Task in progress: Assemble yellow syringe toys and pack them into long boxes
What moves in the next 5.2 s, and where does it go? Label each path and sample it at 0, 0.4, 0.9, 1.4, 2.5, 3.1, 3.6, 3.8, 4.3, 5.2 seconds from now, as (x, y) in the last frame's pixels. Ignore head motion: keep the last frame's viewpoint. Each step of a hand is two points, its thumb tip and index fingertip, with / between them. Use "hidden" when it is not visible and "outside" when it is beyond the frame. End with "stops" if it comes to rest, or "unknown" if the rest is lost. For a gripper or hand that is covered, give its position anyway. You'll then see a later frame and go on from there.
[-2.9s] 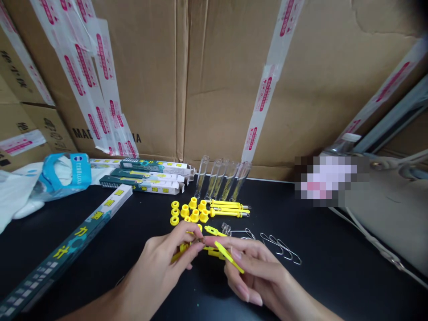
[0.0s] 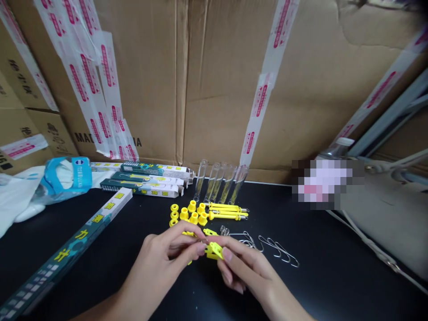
yellow plunger rod with spring: (187, 239) (184, 248) (183, 250) (183, 251) (181, 253) (181, 257) (182, 261) (183, 262) (185, 262) (187, 260)
flat yellow connector piece: (217, 251) (221, 260) (214, 256) (217, 246) (214, 248) (211, 256) (206, 257) (205, 257) (205, 257) (203, 254)
left hand: (204, 243)/(204, 242) (201, 247)/(202, 243) (203, 248)/(199, 247) (205, 250)/(201, 249) (202, 248)/(200, 250) (198, 249)/(196, 254) (196, 253)/(197, 256) (194, 255)/(198, 257) (194, 255)/(198, 257) (190, 258)/(195, 255)
right hand: (221, 244)/(202, 243) (224, 257)/(200, 241) (217, 254)/(196, 244) (219, 245)/(202, 240) (216, 249)/(201, 245) (209, 263)/(209, 271) (208, 266)/(208, 281) (205, 264)/(209, 283) (202, 263)/(210, 283) (199, 261)/(215, 277)

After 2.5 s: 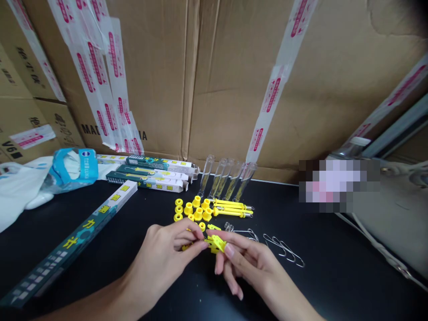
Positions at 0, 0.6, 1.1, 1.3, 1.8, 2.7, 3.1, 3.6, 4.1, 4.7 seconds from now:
yellow plunger rod with spring: (185, 246) (186, 250) (186, 254) (187, 255) (189, 255) (191, 254) (190, 254) (185, 247) (184, 240) (183, 243)
flat yellow connector piece: (219, 243) (215, 251) (210, 251) (210, 252) (209, 251) (207, 248) (208, 247) (213, 245) stops
left hand: (207, 243)/(205, 245) (202, 244)/(201, 248) (200, 247)/(201, 250) (198, 249)/(202, 251) (198, 249)/(202, 251) (194, 251)/(199, 249) (197, 250)/(200, 245) (204, 243)/(203, 243) (203, 235)/(203, 236) (200, 239)/(200, 241)
right hand: (222, 244)/(206, 239) (213, 258)/(213, 266) (212, 260)/(212, 274) (210, 258)/(213, 277) (206, 257)/(214, 277) (203, 255)/(219, 271) (203, 252)/(217, 267) (213, 242)/(199, 245) (218, 241)/(202, 235) (213, 247)/(215, 255)

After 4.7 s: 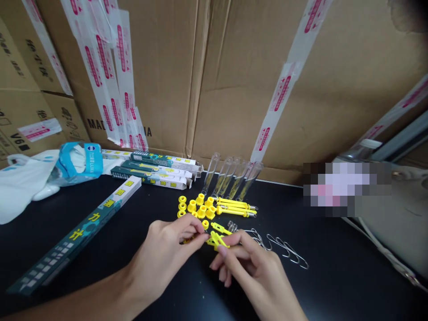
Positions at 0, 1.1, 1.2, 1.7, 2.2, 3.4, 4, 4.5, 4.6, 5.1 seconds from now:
yellow plunger rod with spring: (187, 240) (192, 243) (191, 243) hidden hidden (187, 239) (196, 259) (194, 265) (196, 273) (178, 253)
flat yellow connector piece: (219, 241) (213, 245) (213, 245) (210, 245) (208, 246) (215, 239) (220, 242) (224, 244) (226, 245) (206, 211)
left hand: (204, 237)/(204, 238) (200, 240)/(202, 241) (200, 240)/(202, 242) (198, 243)/(202, 245) (199, 242)/(202, 247) (205, 240)/(204, 230) (214, 241)/(210, 264) (218, 239)/(212, 262) (221, 243)/(215, 268) (209, 214)/(206, 236)
right hand: (218, 245)/(219, 252) (211, 250)/(217, 265) (210, 251)/(217, 266) (209, 251)/(217, 269) (207, 249)/(215, 267) (218, 240)/(213, 242) (223, 241)/(216, 243) (233, 242)/(225, 240) (231, 244)/(225, 240) (255, 213)/(241, 206)

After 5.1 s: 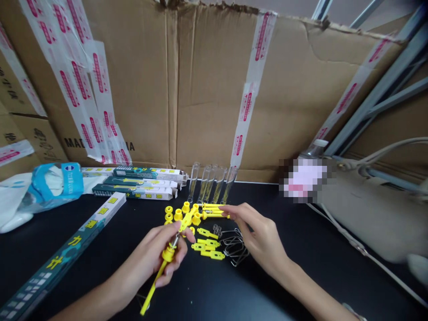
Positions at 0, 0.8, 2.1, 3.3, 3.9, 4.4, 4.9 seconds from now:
yellow plunger rod with spring: (164, 263) (170, 265) hidden (172, 275) hidden hidden hidden
flat yellow connector piece: (189, 218) (194, 227) (203, 242) (197, 240) (201, 245) (198, 240) (196, 240)
left hand: (190, 221)/(191, 242) (196, 231)/(199, 241) (203, 246)/(205, 266) (203, 236)/(199, 261) (204, 245)/(200, 269) (202, 241)/(198, 264) (202, 239)/(198, 263)
right hand: (233, 215)/(221, 210) (223, 229)/(223, 229) (219, 245)/(217, 226) (234, 220)/(234, 228) (217, 231)/(219, 239) (208, 218)/(200, 217) (231, 212)/(224, 213)

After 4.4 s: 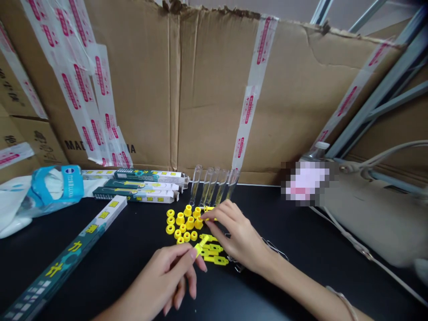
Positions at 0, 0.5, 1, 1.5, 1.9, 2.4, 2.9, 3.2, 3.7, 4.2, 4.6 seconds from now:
yellow plunger rod with spring: hidden hidden (175, 283) (168, 290) (171, 289) (174, 278) (174, 272) (173, 278) (170, 291) (169, 293) (190, 265)
flat yellow connector piece: (201, 245) (199, 246) (197, 240) (195, 235) (201, 233) (200, 238) (199, 240) (201, 242) (206, 247) (211, 243) (230, 223)
clear plastic tube: (232, 185) (232, 185) (232, 185) (233, 189) (244, 195) (228, 215) (221, 234) (217, 233) (207, 252) (210, 248) (231, 226)
left hand: (206, 246)/(201, 271) (205, 245)/(202, 270) (204, 241)/(201, 260) (198, 236)/(206, 249) (204, 238)/(208, 250) (200, 244)/(202, 252) (182, 233)/(188, 226) unknown
right hand: (211, 222)/(203, 221) (234, 216)/(227, 217) (240, 202)/(241, 187) (229, 201)/(231, 198) (235, 203)/(232, 204) (210, 236)/(210, 231) (204, 242)/(202, 232) (203, 246)/(202, 237) (176, 305)/(187, 259) (172, 310)/(190, 259) (201, 262)/(214, 229)

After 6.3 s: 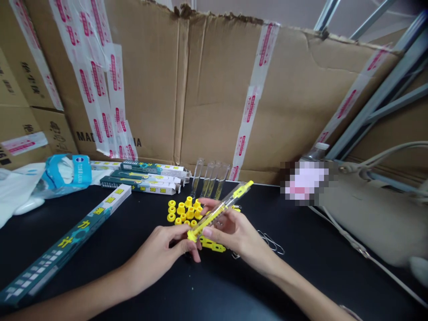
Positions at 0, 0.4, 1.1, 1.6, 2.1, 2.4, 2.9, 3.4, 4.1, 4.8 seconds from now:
yellow plunger rod with spring: (203, 226) (199, 228) (193, 233) (171, 220) (171, 216) (173, 219) (176, 223) (176, 225) (176, 227) (173, 227)
flat yellow connector piece: (241, 190) (240, 195) (232, 211) (206, 204) (204, 200) (206, 204) (208, 213) (208, 211) (206, 216) (206, 216)
clear plastic tube: (221, 209) (217, 213) (211, 220) (187, 213) (187, 208) (188, 212) (192, 218) (192, 219) (190, 223) (188, 222)
yellow plastic cap: hidden hidden hidden hidden (203, 210) (225, 203) (227, 210) (222, 207) (218, 212) (219, 210)
left hand: (200, 238)/(200, 258) (189, 237)/(187, 264) (194, 223)/(195, 246) (184, 207)/(177, 226) (186, 209)/(178, 218) (189, 210)/(178, 219) (191, 217)/(182, 226) (190, 214)/(181, 231) (188, 216)/(189, 219) (186, 214)/(185, 225)
right hand: (204, 230)/(201, 203) (216, 214)/(212, 209) (205, 234)/(200, 221) (210, 217)/(206, 210) (202, 211)/(205, 210) (222, 208)/(224, 203) (219, 215)/(224, 209) (225, 210)/(217, 202) (220, 217)/(217, 207) (220, 218)/(220, 204)

